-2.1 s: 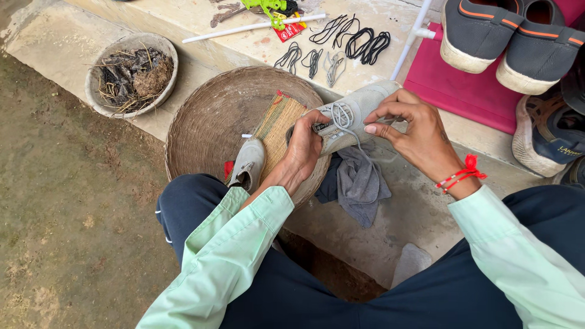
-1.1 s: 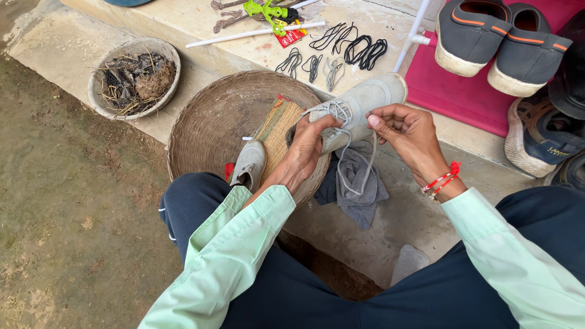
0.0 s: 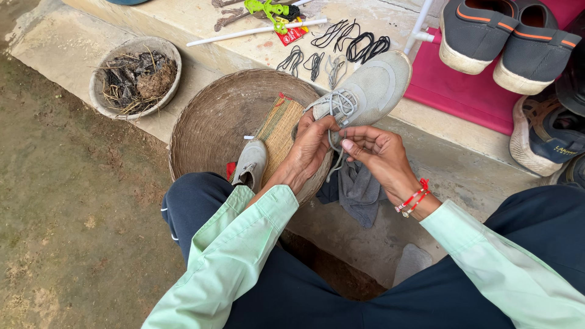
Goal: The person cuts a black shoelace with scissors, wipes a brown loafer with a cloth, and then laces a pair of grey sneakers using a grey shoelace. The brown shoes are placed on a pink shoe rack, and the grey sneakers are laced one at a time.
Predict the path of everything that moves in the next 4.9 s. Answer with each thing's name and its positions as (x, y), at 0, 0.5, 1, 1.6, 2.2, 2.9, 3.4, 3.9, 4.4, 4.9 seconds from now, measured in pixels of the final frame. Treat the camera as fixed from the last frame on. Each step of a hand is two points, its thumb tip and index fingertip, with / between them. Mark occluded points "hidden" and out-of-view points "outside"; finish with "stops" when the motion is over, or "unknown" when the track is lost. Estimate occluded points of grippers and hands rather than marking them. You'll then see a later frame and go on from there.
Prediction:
grey sneaker: (358, 97) (362, 98) (365, 99) (365, 100) (366, 102) (360, 105) (366, 102) (361, 108) stops
grey shoelace: (335, 119) (338, 122) (341, 121) (345, 122) (347, 121) (346, 112) (352, 118) (377, 109) (407, 105) (353, 122)
left hand: (334, 125)/(333, 107) (336, 127)/(336, 104) (340, 127)/(340, 107) (342, 128)/(343, 106) (344, 130)/(347, 107) (338, 133)/(341, 108) (339, 123)/(344, 108) (331, 109)/(343, 107) stops
right hand: (344, 145)/(341, 136) (351, 140)/(363, 136) (352, 138)/(366, 136) (358, 133)/(362, 123) (360, 127)/(356, 126) (455, 69)/(451, 72) (360, 137)/(367, 129) (471, 58)/(468, 73) (571, 57)/(553, 60) (487, 67)/(463, 61)

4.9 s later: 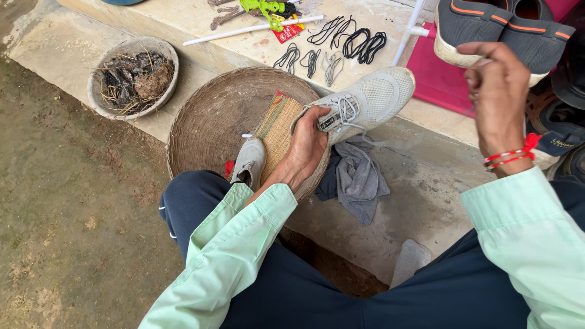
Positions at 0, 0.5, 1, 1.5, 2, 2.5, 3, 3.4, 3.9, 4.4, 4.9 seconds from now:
grey sneaker: (359, 105) (356, 110) (356, 128) (359, 128) (352, 135) (354, 140) (356, 136) (355, 135) (356, 136) stops
grey shoelace: (351, 119) (351, 118) (355, 130) (354, 133) (355, 132) (355, 136) (359, 133) (359, 132) (358, 134) stops
left hand: (326, 109)/(341, 107) (331, 108)/(346, 107) (346, 114)/(354, 117) (341, 114)/(351, 121) (338, 104)/(355, 124) (345, 113)/(353, 128) (340, 117)/(353, 126) (341, 118)/(353, 126) (344, 119)/(354, 128) (347, 121)/(356, 130) (350, 125)/(360, 133)
right hand: (484, 62)/(460, 56) (397, 97)/(393, 88) (374, 110)/(369, 104) (364, 121)/(357, 113) (366, 116)/(366, 104) (365, 119)/(366, 110) (370, 120)/(370, 112) (374, 122)/(370, 112) (373, 125)/(369, 116) (362, 125)/(362, 110) (362, 124)/(359, 118)

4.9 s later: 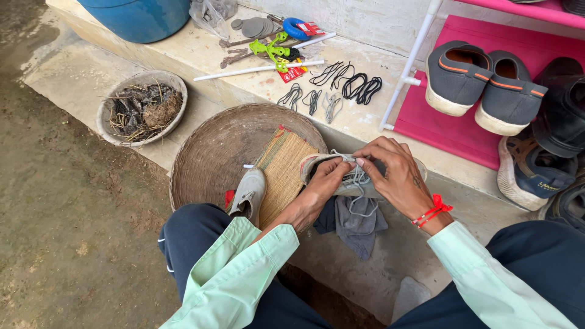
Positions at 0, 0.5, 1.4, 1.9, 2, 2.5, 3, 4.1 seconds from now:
grey sneaker: (356, 176) (356, 173) (344, 140) (351, 138) (348, 137) (342, 135) (348, 136) (350, 139)
grey shoelace: (356, 175) (360, 175) (341, 147) (345, 146) (343, 149) (324, 165) (327, 176) (379, 126)
left hand: (349, 163)/(358, 170) (347, 160)/(360, 166) (320, 143)/(332, 139) (324, 145)/(337, 140) (321, 144)/(334, 139) (314, 140)/(329, 136) (314, 137)/(333, 134) (316, 134)/(337, 133)
right hand: (360, 163)/(358, 157) (352, 160)/(353, 157) (354, 157)/(350, 152) (351, 172)/(359, 155) (353, 173)/(360, 164) (325, 233)/(330, 223) (321, 270)/(326, 255) (466, 114)/(458, 118)

